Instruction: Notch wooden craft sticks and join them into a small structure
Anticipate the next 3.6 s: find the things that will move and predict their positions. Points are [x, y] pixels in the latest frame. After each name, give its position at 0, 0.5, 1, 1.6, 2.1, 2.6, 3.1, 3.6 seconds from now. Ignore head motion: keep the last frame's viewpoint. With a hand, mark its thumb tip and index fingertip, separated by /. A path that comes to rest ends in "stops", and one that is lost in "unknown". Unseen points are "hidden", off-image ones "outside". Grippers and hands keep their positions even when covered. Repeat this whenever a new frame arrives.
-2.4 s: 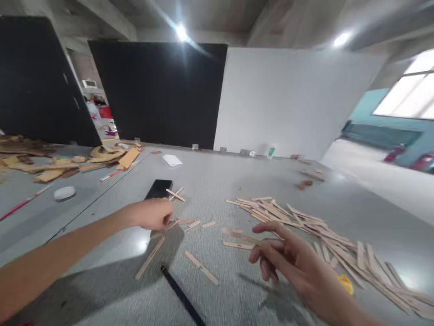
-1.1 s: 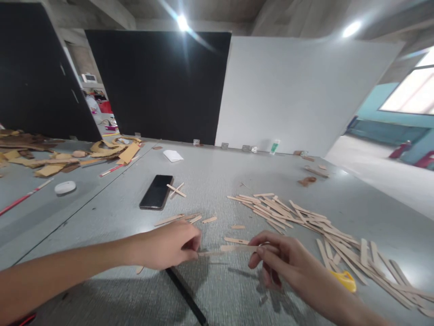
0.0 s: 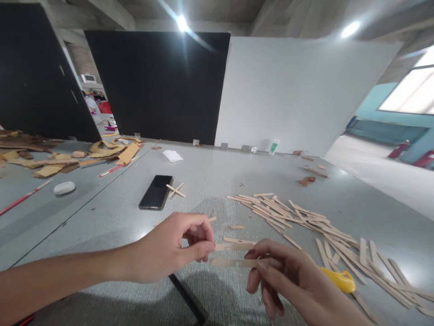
wooden craft stick: [235, 263] [236, 260] hidden hidden [373, 257] stops
notched wooden craft stick: [226, 246] [226, 246] [222, 227] [217, 223] [202, 191] [204, 192] [214, 255] hidden
slotted wooden craft stick: [239, 241] [239, 241] [239, 241] [239, 241] [239, 241] [239, 241] [239, 241] [226, 273]
left hand: [217, 246]/[210, 253] [216, 246]/[210, 254] [209, 228]/[205, 234] [206, 224]/[202, 228] [195, 195]/[198, 196] [197, 195]/[198, 198] [204, 248]/[208, 257] [214, 263]/[223, 259]
right hand: [258, 257]/[245, 262] [257, 252]/[245, 256] [279, 216]/[270, 212] [345, 237]/[347, 231] [283, 240]/[285, 240] [292, 249]/[292, 252] [270, 233]/[270, 240] [245, 269]/[241, 283]

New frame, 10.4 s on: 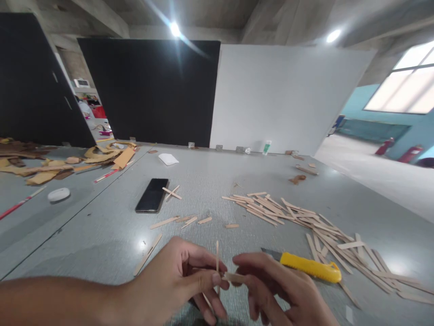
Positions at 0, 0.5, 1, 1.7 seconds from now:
notched wooden craft stick: [229, 277] [217, 234] [218, 250] [200, 288]
slotted wooden craft stick: [218, 266] [206, 229] [207, 239] [222, 284]
notched wooden craft stick: hidden [200, 275] [205, 272] [221, 265]
left hand: [235, 275]/[236, 288] [219, 233]/[218, 245] [221, 247]/[218, 264] [232, 318]/[234, 319]

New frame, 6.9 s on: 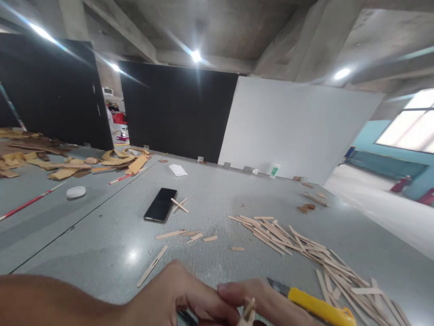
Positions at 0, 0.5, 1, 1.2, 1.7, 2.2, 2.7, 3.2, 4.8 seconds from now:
notched wooden craft stick: hidden [208, 306] [237, 307] [234, 283] [220, 264] [219, 261] [217, 262] [214, 259] [203, 202]
slotted wooden craft stick: [247, 313] [240, 305] [229, 290] [222, 279] [213, 261] [212, 257] [211, 258] [207, 255] [195, 201]
notched wooden craft stick: hidden hidden hidden [262, 266] [238, 251] [238, 239] [243, 243] hidden [251, 208]
left hand: outside outside [238, 295]/[244, 305] [236, 273]/[236, 280] [223, 257]/[218, 262] [222, 252]/[219, 259] [221, 254]/[217, 263] [216, 248]/[214, 257] [202, 196]/[202, 203]

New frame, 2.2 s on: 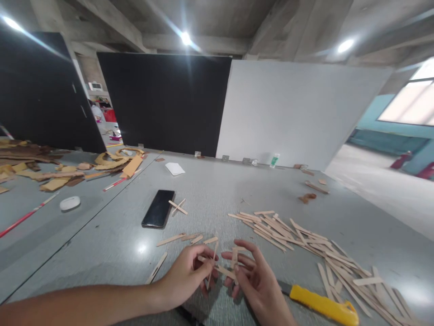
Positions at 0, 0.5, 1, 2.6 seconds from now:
notched wooden craft stick: [220, 268] [218, 269] [214, 266] [197, 214]
slotted wooden craft stick: [212, 264] [211, 266] [207, 263] [188, 213]
notched wooden craft stick: [235, 256] [239, 266] hidden [249, 218]
left hand: [222, 259]/[219, 264] [221, 262]/[218, 269] [215, 255]/[214, 263] [196, 207]/[196, 214]
right hand: [235, 259]/[234, 243] [236, 250]/[236, 252] unknown

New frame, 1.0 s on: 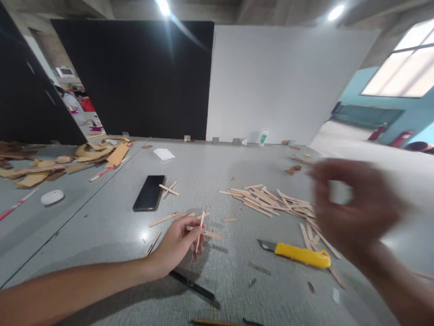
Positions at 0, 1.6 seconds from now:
notched wooden craft stick: [207, 234] [184, 185]
slotted wooden craft stick: [200, 232] [175, 185]
left hand: [207, 224]/[207, 231] [182, 179]/[183, 186]

